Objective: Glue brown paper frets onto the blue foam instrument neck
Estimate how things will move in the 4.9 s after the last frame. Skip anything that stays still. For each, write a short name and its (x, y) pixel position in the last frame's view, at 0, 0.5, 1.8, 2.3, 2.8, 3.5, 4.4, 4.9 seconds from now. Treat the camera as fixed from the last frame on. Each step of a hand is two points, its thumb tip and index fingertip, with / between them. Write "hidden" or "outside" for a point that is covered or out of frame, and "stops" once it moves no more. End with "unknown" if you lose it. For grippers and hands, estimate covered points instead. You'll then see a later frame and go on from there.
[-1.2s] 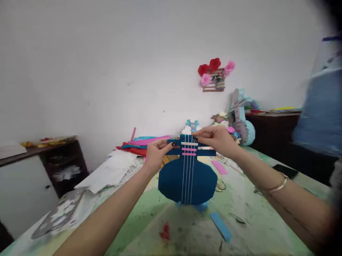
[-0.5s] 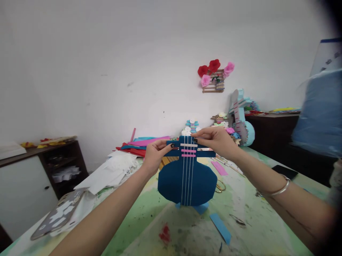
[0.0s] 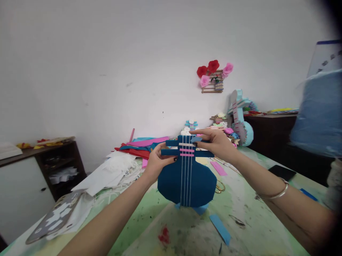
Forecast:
dark blue foam lute: (186, 179) (182, 179) (155, 197) stops
blue hot glue gun: hidden hidden hidden (230, 158) (227, 165) (224, 165) (219, 170) (216, 176)
small light blue paper petal: hidden hidden (199, 181) (199, 181) (198, 181) (184, 188) (186, 168) (189, 174)
left hand: (178, 158)/(170, 144) (174, 165)/(174, 160) (159, 177)/(162, 175) (198, 180)/(202, 178) (196, 184)/(198, 182) (184, 187)/(186, 187) (189, 167)/(189, 166) (186, 174)/(188, 174)
right hand: (195, 143)/(190, 133) (222, 145)/(221, 132) unknown

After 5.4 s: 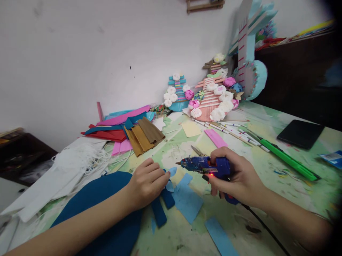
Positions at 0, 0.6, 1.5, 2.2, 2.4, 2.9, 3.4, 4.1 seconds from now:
blue hot glue gun: (213, 169) (209, 166) (207, 170) (205, 168) (205, 169) (206, 167) (207, 166) (204, 170)
small light blue paper petal: (172, 171) (183, 172) stops
left hand: (169, 177)/(169, 180) (180, 180)/(176, 183) (200, 165)/(195, 158) (201, 165)/(200, 158) (199, 165)/(203, 164) (193, 169)/(202, 166) (184, 153)/(203, 164) (179, 156)/(201, 166)
right hand: (207, 178)/(211, 164) (203, 173)/(202, 161) (205, 177)/(203, 157) (206, 177)/(205, 159) (204, 177)/(206, 159) (204, 177)/(207, 158) (207, 176)/(208, 158) (204, 178)/(204, 163)

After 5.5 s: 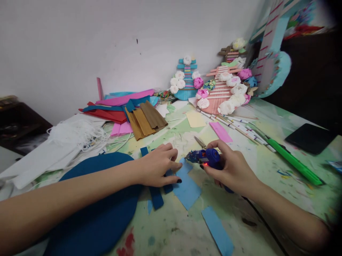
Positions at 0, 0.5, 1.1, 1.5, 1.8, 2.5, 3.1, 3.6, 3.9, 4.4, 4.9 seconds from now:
blue hot glue gun: (208, 159) (207, 159) (206, 160) (208, 161) (210, 160) (205, 160) (208, 160) (215, 160) (315, 195) outside outside
left hand: (181, 183)/(181, 171) (181, 186)/(183, 170) (182, 192)/(183, 170) (182, 192)/(182, 171) (182, 193)/(182, 171) (180, 195)/(183, 169) (180, 195)/(182, 169) (180, 194)/(183, 169) (172, 168)/(171, 167) unknown
right hand: (206, 166)/(207, 153) (206, 167)/(206, 154) (204, 167)/(205, 154) (207, 168)/(206, 155) (208, 168)/(208, 155) (203, 167)/(204, 155) (205, 166)/(206, 154) (211, 166)/(215, 152) (301, 201)/(306, 179) outside (238, 178)/(239, 183)

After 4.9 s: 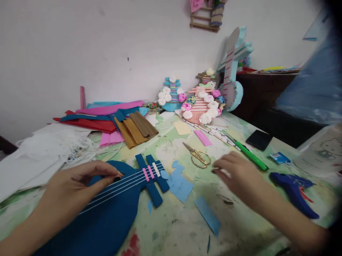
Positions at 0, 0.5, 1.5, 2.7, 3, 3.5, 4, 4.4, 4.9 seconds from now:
dark blue foam lute: (104, 205) (98, 207) (95, 208) (95, 210) (97, 209) (97, 207) (97, 207) (98, 206) (99, 207)
small light blue paper petal: (175, 164) hidden hidden hidden hidden hidden (174, 161) (174, 162) (172, 152)
right hand: (218, 170)/(219, 174) (176, 168)/(180, 173) (177, 164)/(181, 170) (176, 164)/(178, 167) (176, 166)/(177, 170) (174, 164)/(177, 166) (176, 157)/(174, 160) (177, 161)/(174, 164) (173, 154)/(167, 156)

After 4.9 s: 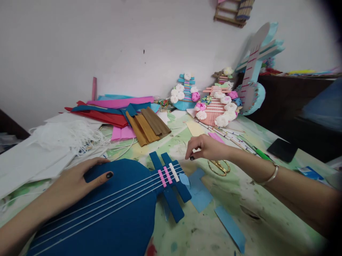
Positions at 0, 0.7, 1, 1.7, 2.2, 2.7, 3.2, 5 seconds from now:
dark blue foam lute: (110, 206) (109, 206) (109, 207) (108, 209) (109, 208) (121, 200) (160, 184) (174, 187)
small light blue paper petal: (191, 156) (196, 167) (191, 174) (186, 177) (185, 178) (190, 166) (216, 135) (223, 132)
left hand: (109, 171)/(108, 161) (113, 167)/(112, 160) (109, 168)/(106, 161) (108, 168)/(104, 161) (109, 168)/(105, 162) (103, 172)/(100, 160) (117, 172)/(105, 161) unknown
right hand: (192, 158)/(185, 160) (198, 167)/(196, 159) (192, 172)/(190, 170) (188, 175)/(187, 173) (187, 176)/(186, 173) (194, 181)/(185, 155) (219, 142)/(211, 133) (223, 137)/(223, 124)

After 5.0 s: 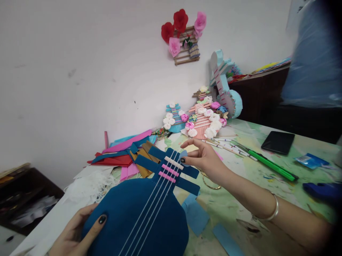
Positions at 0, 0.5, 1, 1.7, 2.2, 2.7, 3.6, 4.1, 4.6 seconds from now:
dark blue foam lute: (147, 210) (147, 210) (146, 211) (146, 212) (145, 212) (154, 172) (163, 180) stops
small light blue paper petal: (183, 155) (183, 155) (182, 155) (183, 157) (181, 155) (157, 120) (157, 124) stops
right hand: (182, 159)/(183, 148) (182, 161)/(184, 149) (183, 159)/(181, 148) (184, 165)/(181, 149) (188, 153)/(184, 145) (184, 161)/(189, 163) (182, 172)/(180, 164) (182, 173)/(181, 166) (182, 172)/(181, 166)

